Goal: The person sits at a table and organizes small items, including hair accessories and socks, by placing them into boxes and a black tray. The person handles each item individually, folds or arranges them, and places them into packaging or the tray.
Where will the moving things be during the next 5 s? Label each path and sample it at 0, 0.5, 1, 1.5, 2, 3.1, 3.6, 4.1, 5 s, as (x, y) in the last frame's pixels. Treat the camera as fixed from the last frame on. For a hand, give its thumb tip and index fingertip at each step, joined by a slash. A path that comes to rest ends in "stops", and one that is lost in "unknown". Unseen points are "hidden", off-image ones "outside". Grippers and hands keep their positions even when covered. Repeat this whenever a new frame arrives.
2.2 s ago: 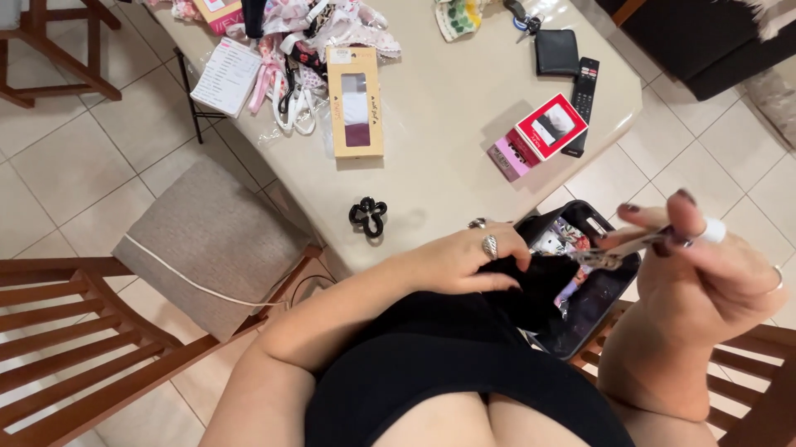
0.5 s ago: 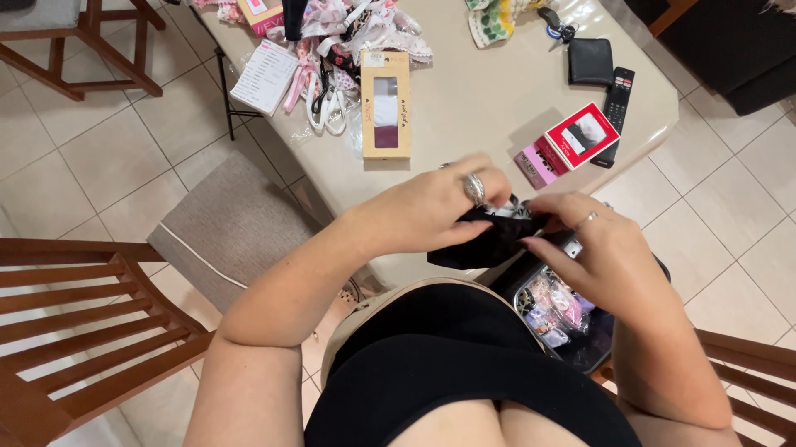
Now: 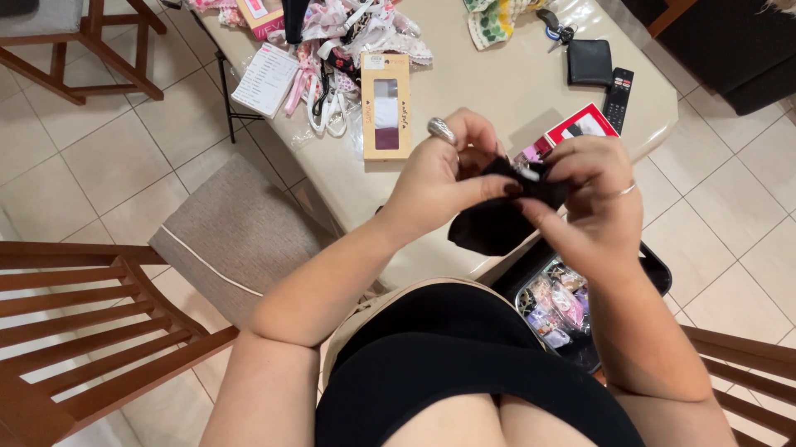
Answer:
black underwear with patterned straps: (500, 211) (511, 184) (544, 201) (519, 242) (504, 247) (438, 211) (436, 214) (449, 205) (542, 212)
tan cardboard window box: (386, 107) (386, 107) (386, 107) (386, 107) (386, 107) (386, 107) (386, 107) (386, 107) (404, 110)
left hand: (515, 187)/(495, 148) (523, 173)/(512, 123) (487, 213)/(501, 207) (506, 221)/(506, 226) (503, 247)/(487, 242) (450, 210)/(443, 203) (454, 198)/(451, 201) (462, 187)/(460, 154) (399, 97)/(390, 73)
right hand: (518, 199)/(554, 176) (523, 171)/(539, 137) (574, 191)/(581, 168) (523, 228)/(520, 201) (515, 232)/(502, 211) (446, 221)/(452, 208) (446, 218)/(446, 216) (463, 215)/(467, 210) (553, 224)/(561, 221)

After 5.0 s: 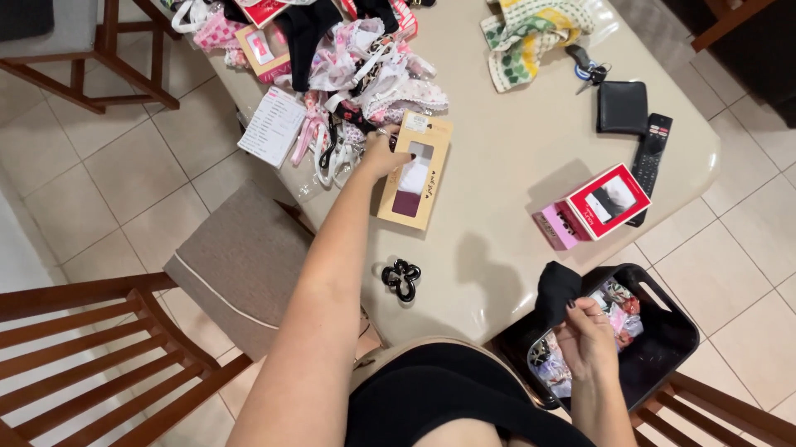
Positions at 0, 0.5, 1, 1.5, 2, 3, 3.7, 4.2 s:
black underwear with patterned straps: (557, 292) (600, 332) (577, 315) (526, 311) (504, 331) (512, 315) hidden hidden
tan cardboard window box: (414, 171) (431, 196) (530, 371) (521, 366) (509, 367) (508, 342) (501, 337) (496, 323)
left hand: (409, 158)/(400, 130) (442, 168)/(435, 171) (524, 375)/(506, 371) (510, 384)/(498, 371) (487, 353)/(486, 360) (490, 346)/(490, 328) (491, 348)/(499, 322) (490, 332)/(499, 302)
right hand: (569, 307)/(578, 306) (611, 358)/(626, 361) (595, 351)/(606, 350) (550, 349)/(559, 347) (528, 368)/(527, 373) (542, 369)/(545, 340) (531, 340)/(527, 335) (513, 345)/(508, 318)

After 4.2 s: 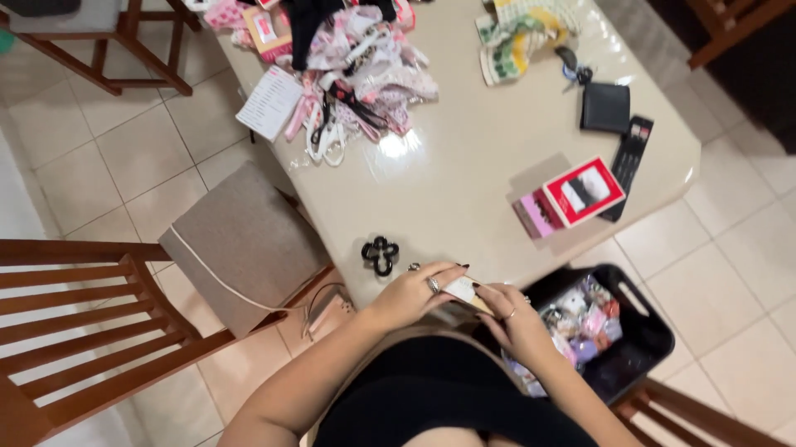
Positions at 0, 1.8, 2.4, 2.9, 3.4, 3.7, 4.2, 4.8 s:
tan cardboard window box: (465, 296) (503, 134) stops
red and white patterned window box: hidden hidden (455, 137) (434, 296) stops
black thong with gold buckles: hidden hidden (471, 197) (469, 242) (478, 322) (521, 316) (513, 273) (538, 337)
right hand: (478, 314)/(474, 287) (439, 250)/(434, 243) (503, 234)/(538, 206) (510, 260)/(512, 240) (565, 349)/(545, 326) (665, 322)/(667, 292) (691, 269)/(683, 238) (780, 343)/(749, 372)

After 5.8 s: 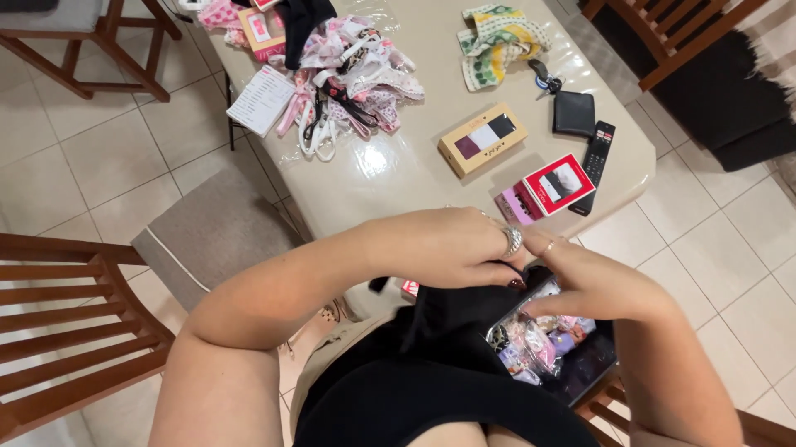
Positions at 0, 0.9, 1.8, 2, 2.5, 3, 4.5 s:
black thong with gold buckles: (460, 310) (511, 262) (507, 222) (509, 244) (486, 274) (482, 273) (460, 208)
left hand: (515, 280)/(492, 275) (485, 289)/(478, 264) (514, 265)/(505, 187) (497, 269)/(499, 210) (470, 278)/(472, 265) (431, 246)/(470, 257) (461, 187)/(468, 175)
right hand: (521, 313)/(496, 232) (535, 292)/(524, 273) (525, 227)/(548, 197) (531, 241)/(547, 215) (510, 275)/(511, 231) (495, 266)/(484, 233) (471, 215)/(478, 208)

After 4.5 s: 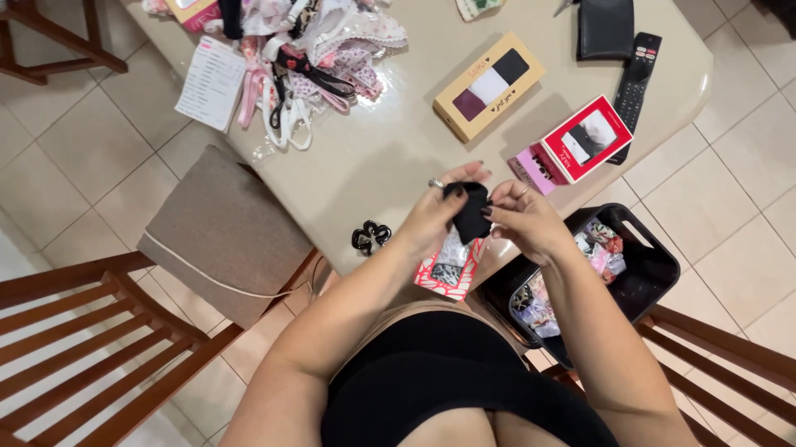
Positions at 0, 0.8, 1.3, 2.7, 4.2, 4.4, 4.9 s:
red and white patterned window box: (450, 261) (457, 252) (460, 268) (467, 274) (459, 287) stops
black thong with gold buckles: (469, 210) (488, 177) (473, 221) (455, 268) (463, 288) stops
left hand: (468, 192)/(476, 166) (463, 217)/(461, 211) (455, 241)/(453, 240) (459, 276)/(456, 275) (435, 265)/(431, 248) (441, 265)/(441, 248) (454, 286)/(451, 247)
right hand: (483, 214)/(492, 201) (495, 184)/(508, 178) (494, 231)/(500, 230) (472, 280)/(471, 270) (502, 272)/(486, 261) (502, 272)/(484, 261) (486, 266)/(469, 252)

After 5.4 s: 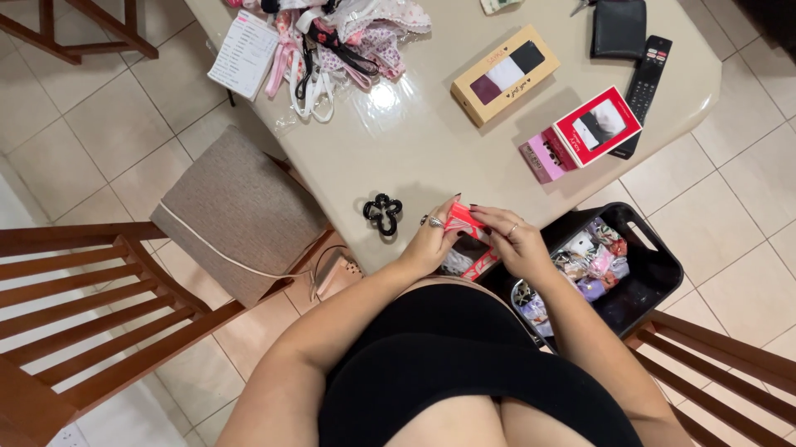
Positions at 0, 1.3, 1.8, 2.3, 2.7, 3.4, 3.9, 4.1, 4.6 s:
red and white patterned window box: (468, 242) (470, 247) (468, 247) (452, 203) (488, 75) (509, 45) stops
black thong with gold buckles: (469, 246) (468, 253) (464, 252) (459, 193) (509, 58) (533, 31) stops
plain black underwear: hidden hidden outside outside outside outside outside outside (340, 32)
tan and pink window box: hidden hidden outside outside outside outside outside outside (327, 73)
left hand: (460, 228)/(458, 194) (462, 239)/(475, 222) (454, 234)/(466, 219) (438, 175)/(441, 141) (357, 142)/(349, 112) outside outside outside (307, 77)/(294, 60)
right hand: (490, 231)/(471, 213) (496, 255)/(498, 236) (493, 258)/(524, 221) (462, 243)/(467, 240) (486, 117)/(489, 119) (470, 165)/(479, 157) (469, 183)/(477, 177) (469, 187)/(472, 182) (466, 206)/(466, 203)

